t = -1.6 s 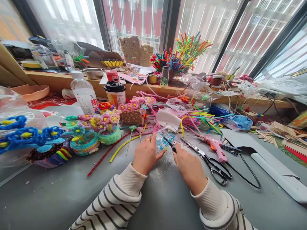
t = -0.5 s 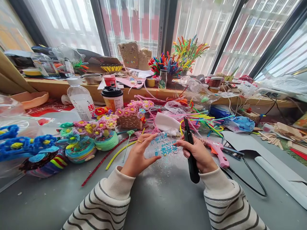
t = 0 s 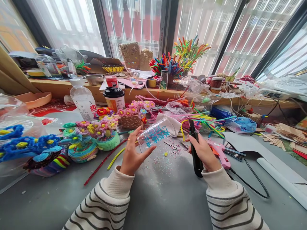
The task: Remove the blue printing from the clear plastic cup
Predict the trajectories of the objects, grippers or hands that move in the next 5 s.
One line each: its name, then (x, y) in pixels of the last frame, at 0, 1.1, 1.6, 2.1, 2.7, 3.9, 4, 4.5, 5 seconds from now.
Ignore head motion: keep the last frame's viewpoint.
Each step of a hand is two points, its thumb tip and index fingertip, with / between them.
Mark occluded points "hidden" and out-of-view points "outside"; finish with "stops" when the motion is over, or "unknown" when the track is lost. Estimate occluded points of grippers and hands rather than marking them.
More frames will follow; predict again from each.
clear plastic cup with blue printing: (155, 134) (166, 149) (166, 150) (166, 151) (166, 144) (154, 143) (154, 144) stops
black utility knife: (196, 149) (188, 167) (188, 167) (188, 167) (188, 167) (177, 151) (175, 152) stops
left hand: (154, 147)/(142, 128) (164, 160)/(161, 139) (164, 161)/(161, 140) (165, 162)/(162, 141) (160, 154)/(155, 138) (159, 152)/(150, 136) (159, 153)/(149, 136) (160, 155)/(152, 140) (160, 154)/(150, 144)
right hand: (189, 136)/(186, 139) (174, 151)/(172, 148) (172, 153)/(170, 150) (171, 154)/(169, 150) (181, 140)/(175, 144) (183, 159)/(180, 153) (181, 161)/(178, 154) (180, 161)/(181, 160) (178, 161)/(176, 152)

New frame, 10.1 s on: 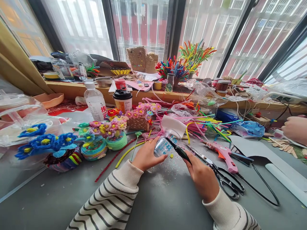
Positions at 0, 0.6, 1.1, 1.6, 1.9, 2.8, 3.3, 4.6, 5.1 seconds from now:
right hand: (186, 160)/(183, 151) (186, 160)/(185, 150) (184, 161)/(183, 152) (186, 159)/(183, 150) (186, 160)/(183, 150) (187, 160)/(184, 150) (185, 159)/(183, 151) (187, 159)/(185, 151) (193, 167)/(187, 155)

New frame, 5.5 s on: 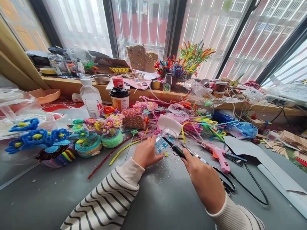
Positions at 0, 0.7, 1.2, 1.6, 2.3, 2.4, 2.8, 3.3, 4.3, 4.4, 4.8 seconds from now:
right hand: (184, 162)/(182, 151) (181, 159)/(179, 150) (182, 161)/(181, 151) (183, 161)/(180, 152) (185, 161)/(180, 152) (185, 161)/(180, 151) (183, 162)/(180, 153) (184, 164)/(182, 154) (186, 166)/(185, 157) stops

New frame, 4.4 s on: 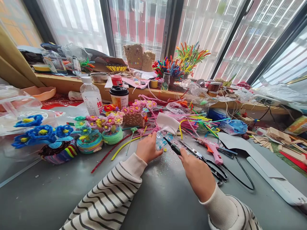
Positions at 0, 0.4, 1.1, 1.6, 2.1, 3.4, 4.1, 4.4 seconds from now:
clear plastic cup with blue printing: (163, 140) (163, 141) (164, 141) (163, 138) (161, 134) (150, 124) (150, 121) (152, 121)
black utility knife: (176, 149) (175, 152) (174, 148) (190, 143) (194, 133) (188, 127) (185, 124) (185, 124)
left hand: (163, 148)/(156, 134) (163, 150)/(157, 134) (163, 149)/(157, 134) (162, 147)/(155, 135) (161, 144)/(152, 130) (146, 126)/(150, 124) (151, 128)/(150, 125) (153, 129)/(151, 125)
right hand: (184, 159)/(182, 152) (184, 160)/(181, 153) (184, 156)/(185, 156) (198, 153)/(201, 150) (197, 133)/(192, 138) (185, 133)/(183, 126) (179, 147)/(176, 145) (175, 148)/(175, 145)

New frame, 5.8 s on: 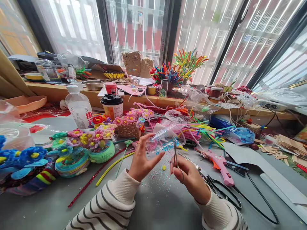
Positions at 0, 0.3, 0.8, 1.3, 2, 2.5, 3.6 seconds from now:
clear plastic cup with blue printing: (164, 141) (165, 144) (163, 152) (163, 153) (165, 152) (159, 144) (163, 147)
small silver scissors: (176, 160) (192, 151) (172, 160) (173, 157) (183, 152) (184, 159) (168, 168)
left hand: (162, 153)/(155, 135) (161, 156)/(155, 138) (163, 154)/(155, 143) (162, 153)/(153, 143) (164, 154)/(156, 141) (156, 149)/(145, 138) (160, 154)/(148, 140)
right hand: (176, 168)/(174, 173) (186, 159)/(181, 159) (164, 171)/(166, 171) (166, 164)/(166, 167) (176, 155)/(172, 158) (178, 170)/(175, 173) (168, 176)/(166, 185)

